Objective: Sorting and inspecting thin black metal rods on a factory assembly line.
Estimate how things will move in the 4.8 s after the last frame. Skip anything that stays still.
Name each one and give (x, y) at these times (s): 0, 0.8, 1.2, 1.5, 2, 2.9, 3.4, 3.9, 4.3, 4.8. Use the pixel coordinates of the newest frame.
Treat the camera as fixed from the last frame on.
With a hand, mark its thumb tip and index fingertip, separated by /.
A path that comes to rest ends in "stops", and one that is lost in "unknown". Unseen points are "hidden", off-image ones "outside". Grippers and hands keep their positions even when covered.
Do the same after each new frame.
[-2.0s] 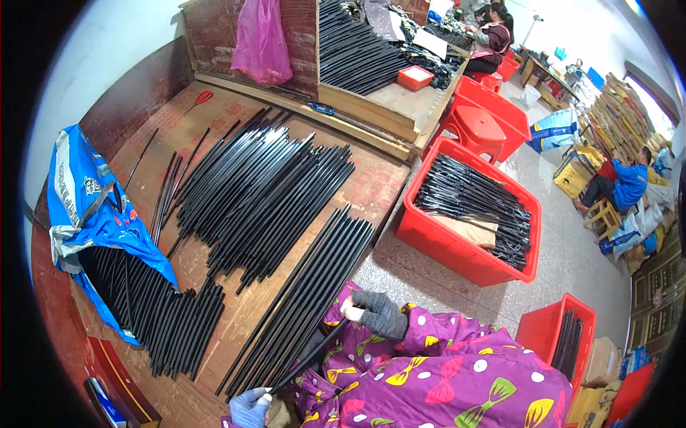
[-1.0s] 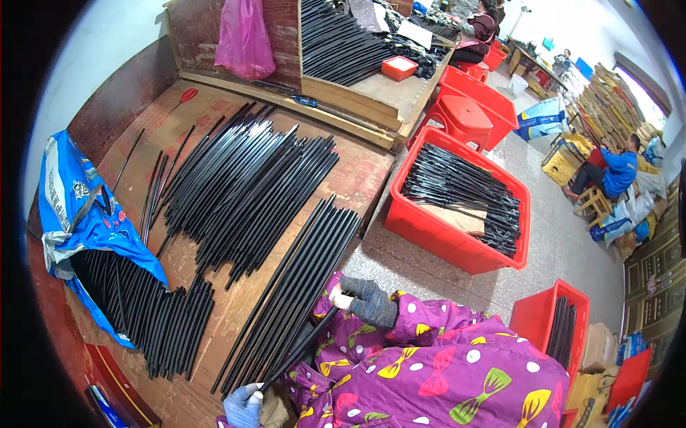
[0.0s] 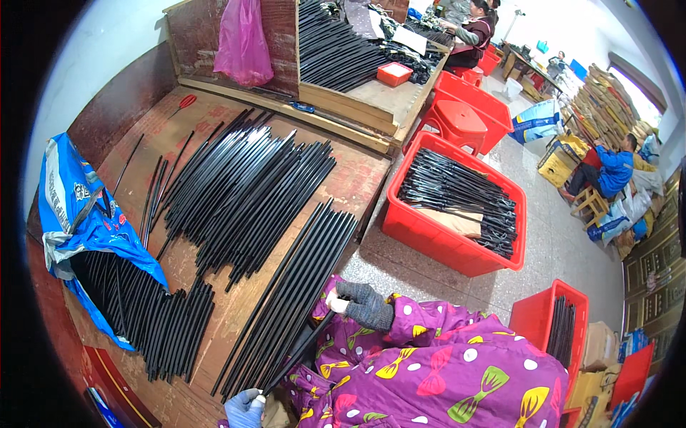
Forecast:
black telescopic metal rod: (298, 353) (296, 355) (294, 352) (298, 344) (295, 324) (292, 315) (290, 301) (276, 300) (275, 298) hidden
left hand: (261, 396)/(260, 389) (258, 397)/(257, 393) (255, 397)/(254, 394) (251, 398)/(250, 395) (240, 400)/(239, 397) (233, 399)/(234, 395) (222, 398)/(225, 395) (220, 399)/(222, 395) (217, 399)/(220, 394) (216, 393)/(221, 391)
right hand: (333, 303)/(330, 305) (331, 304)/(328, 304) (331, 300)/(330, 302) (336, 287)/(335, 288) (350, 240)/(348, 242) (349, 211)/(347, 214) (359, 187)/(357, 190) (332, 195)/(330, 197) (339, 182)/(336, 188) (345, 176)/(340, 177)

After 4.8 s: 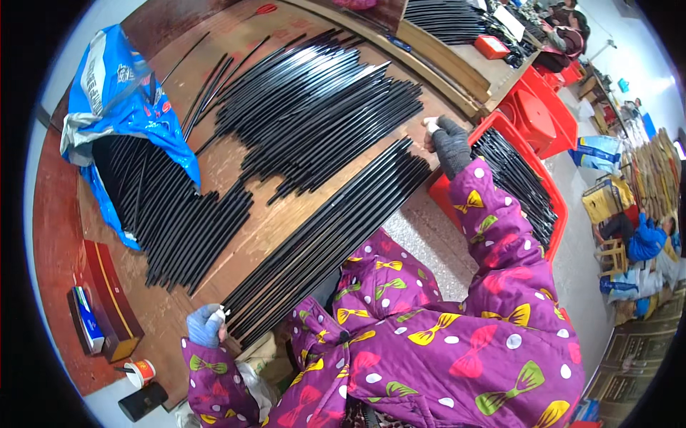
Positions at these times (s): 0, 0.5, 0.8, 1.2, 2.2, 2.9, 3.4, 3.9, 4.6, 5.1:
matte black tube: hidden hidden hidden (226, 243) (247, 261) (273, 267) (280, 273) (254, 307) (287, 277) (287, 284)
thin glossy black rod: hidden hidden hidden (370, 158) (330, 204) (360, 188) (363, 193) (301, 263) (339, 229) (341, 232)
left hand: (217, 314)/(223, 312) (228, 329)/(226, 324) (221, 301)/(218, 296) (226, 273)/(214, 255) (233, 282)/(230, 273) (241, 306)/(237, 296) (249, 313)/(247, 303) (263, 307)/(262, 294) (238, 314)/(241, 309) (239, 325)/(241, 320)
right hand: (430, 124)/(424, 122) (375, 180)/(372, 168) (360, 167)/(359, 159) (368, 167)/(356, 159) (353, 212)/(332, 199) (351, 179)/(350, 153) (407, 158)/(397, 152) (313, 257)/(306, 260) (383, 193)/(375, 200) (382, 193)/(377, 201)

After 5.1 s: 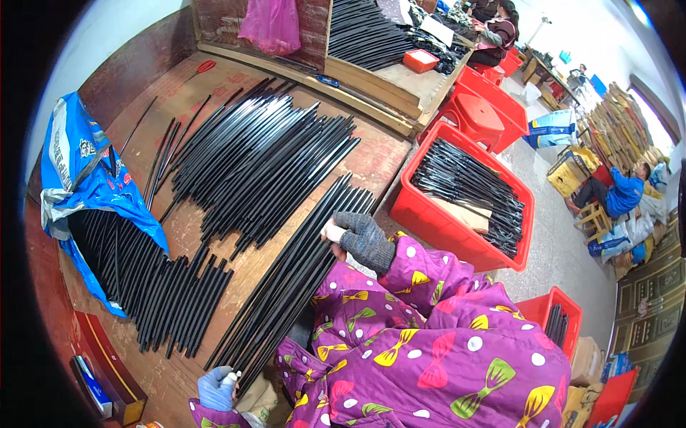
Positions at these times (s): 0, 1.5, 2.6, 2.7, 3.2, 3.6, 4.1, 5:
thin glossy black rod: (301, 274) (318, 247) hidden hidden hidden hidden hidden hidden
matte black tube: (211, 312) (211, 312) (211, 312) (211, 312) (217, 311) (218, 315) (228, 320) (240, 333)
thin glossy black rod: hidden hidden hidden hidden (313, 218) (315, 217) (306, 246) (316, 241)
matte black tube: hidden hidden hidden hidden (211, 309) (212, 310) (215, 325) (215, 325)
left hand: (231, 375)/(232, 371) (222, 376)/(224, 373) (214, 342)/(208, 337) (220, 335)/(207, 324) (218, 329)/(208, 320) (217, 334)/(206, 324) (225, 343)/(218, 334) (235, 356)/(230, 345)
right hand: (329, 230)/(327, 239) (371, 183)/(356, 196) (319, 192)/(311, 180) (314, 196)/(305, 184) (321, 219)/(304, 214) (323, 219)/(304, 214) (324, 243)/(303, 237) (347, 181)/(339, 182)

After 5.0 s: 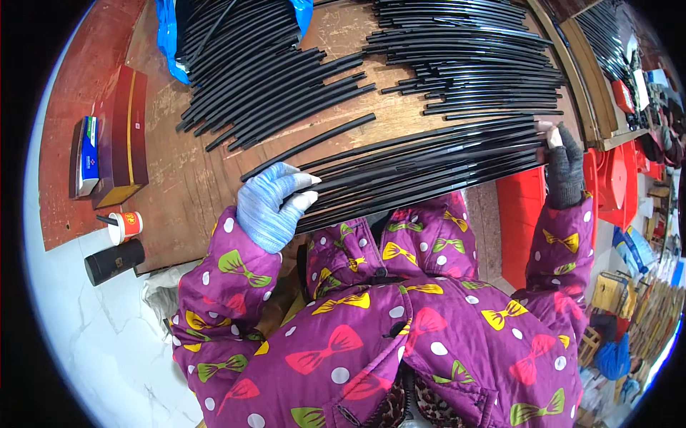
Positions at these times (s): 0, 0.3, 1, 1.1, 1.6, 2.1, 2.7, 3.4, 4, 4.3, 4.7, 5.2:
matte black tube: (348, 177) (365, 195) (344, 193) (342, 193) (336, 197) (338, 194) hidden hidden hidden hidden hidden hidden
thin glossy black rod: (477, 147) (434, 184) (447, 175) (446, 174) (468, 169) (483, 165) hidden hidden hidden hidden hidden hidden
matte black tube: (307, 144) (307, 144) (307, 144) (307, 144) (307, 144) (307, 144) (307, 144) (327, 139) (343, 147) (345, 155) (345, 158) (343, 162)
thin glossy black rod: hidden hidden hidden hidden hidden hidden hidden (491, 107) (477, 131) (481, 139) (481, 142) (474, 155)
left hand: (308, 196)/(313, 180) (335, 207)/(340, 190) (296, 205)/(295, 197) (295, 207)/(294, 200) (277, 214)/(278, 203) (261, 218)/(264, 209) (254, 199)/(253, 190) (293, 158)/(287, 140) (303, 175)/(303, 159) (303, 180)/(301, 163) stops
right hand: (552, 131)/(541, 123) (461, 178)/(451, 170) (519, 156)/(508, 156) (519, 155)/(507, 156) (537, 150)/(526, 151) (555, 146)/(549, 142) (531, 118)/(533, 110) (492, 113)/(482, 87) (475, 139)/(469, 120) (475, 146)/(468, 128) (475, 149)/(468, 133) (466, 160)/(461, 144)

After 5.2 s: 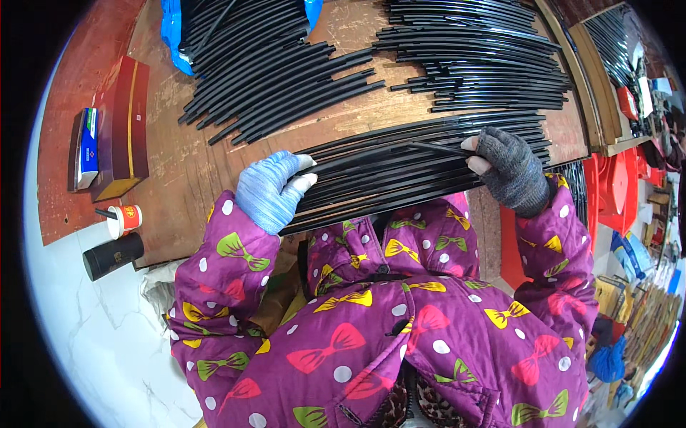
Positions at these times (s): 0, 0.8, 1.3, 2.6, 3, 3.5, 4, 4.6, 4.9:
matte black tube: (349, 159) (350, 175) (349, 175) (345, 193) (351, 187) (353, 188) (345, 185) hidden hidden
thin glossy black rod: (482, 156) (471, 163) (485, 144) (454, 171) (464, 167) (464, 165) (495, 156) hidden hidden
left hand: (311, 179)/(308, 161) (315, 186)/(318, 171) (304, 195)/(304, 179) (294, 201)/(296, 192) (292, 200)/(290, 190) (297, 204)/(295, 192) (258, 209)/(258, 201) (295, 147)/(291, 138) (312, 124)/(310, 105)
right hand: (474, 161)/(469, 144) (468, 164)/(462, 153) (566, 126)/(565, 107) (522, 152)/(507, 152) (526, 150)/(514, 151) (524, 152)/(517, 147) (561, 141)/(554, 141) (501, 109)/(503, 100) (506, 114)/(498, 93)

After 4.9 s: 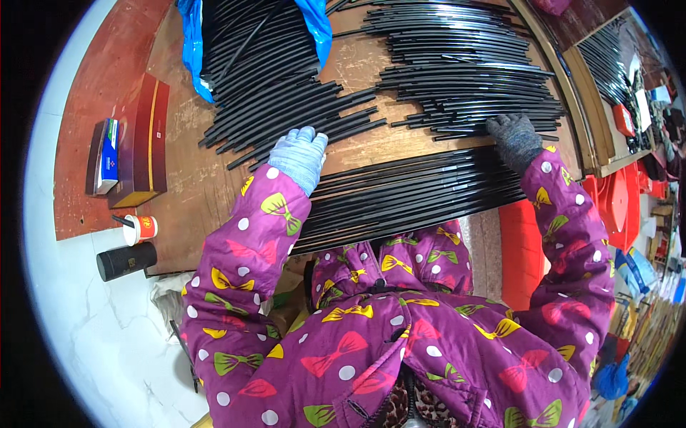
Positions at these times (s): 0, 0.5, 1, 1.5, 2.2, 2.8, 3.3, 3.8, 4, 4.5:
matte black tube: (327, 140) (319, 148) (331, 170) (343, 188) (364, 208) (365, 209) (363, 217) (353, 217) (351, 218) (342, 216)
thin glossy black rod: hidden (495, 125) (491, 153) (477, 183) (440, 200) (455, 194) (436, 202) (458, 197) (463, 195) (486, 193)
left hand: (322, 155)/(320, 137) (311, 157)/(308, 145) (307, 182)/(304, 169) (319, 202)/(315, 188) (351, 215)/(348, 201) (324, 222)/(324, 211) (319, 227)/(318, 215) (300, 223)/(298, 215) (294, 228)/(296, 220) (263, 225)/(264, 219)
right hand: (500, 144)/(492, 124) (502, 136)/(485, 117) (495, 158)/(485, 144) (487, 191)/(480, 176) (450, 202)/(439, 185) (507, 184)/(497, 179) (486, 192)/(475, 191) (519, 181)/(507, 179) (529, 177)/(520, 175) (564, 173)/(556, 169)

